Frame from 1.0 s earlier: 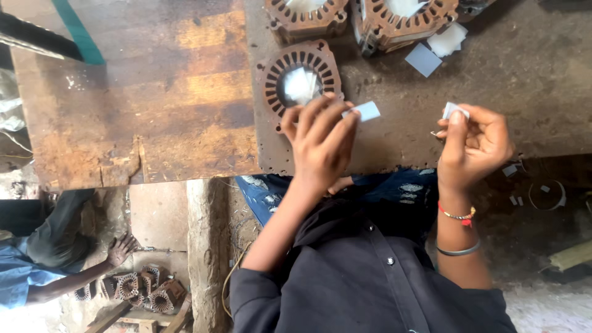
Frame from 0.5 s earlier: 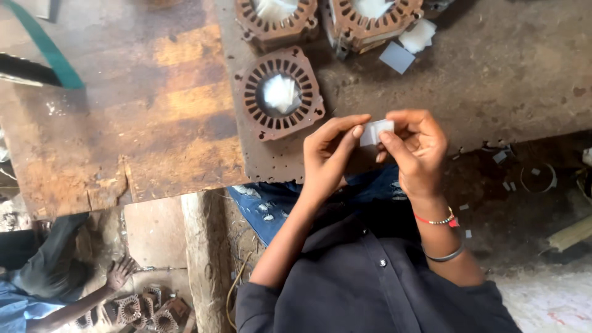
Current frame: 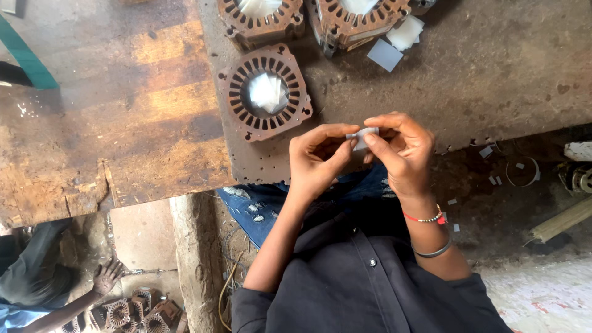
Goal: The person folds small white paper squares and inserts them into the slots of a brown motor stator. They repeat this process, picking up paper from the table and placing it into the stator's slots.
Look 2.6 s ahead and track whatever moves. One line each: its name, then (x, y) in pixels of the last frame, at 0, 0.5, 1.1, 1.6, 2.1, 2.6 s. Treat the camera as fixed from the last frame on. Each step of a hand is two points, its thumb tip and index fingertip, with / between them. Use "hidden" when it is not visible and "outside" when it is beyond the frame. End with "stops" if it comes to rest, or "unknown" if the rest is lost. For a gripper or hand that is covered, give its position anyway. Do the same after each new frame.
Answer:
white paper square: (363, 139) (367, 152) (362, 157) (363, 165) (358, 149) (268, 97)
left hand: (352, 143)/(354, 128) (354, 155)/(356, 141) (354, 164)/(356, 148) (350, 167)/(349, 161) (350, 155)/(347, 137) (246, 105)/(260, 89)
right hand: (368, 135)/(368, 124) (370, 147)/(372, 138) (373, 152)/(376, 151) (382, 156)/(368, 156) (363, 152)/(362, 146) (411, 103)/(413, 99)

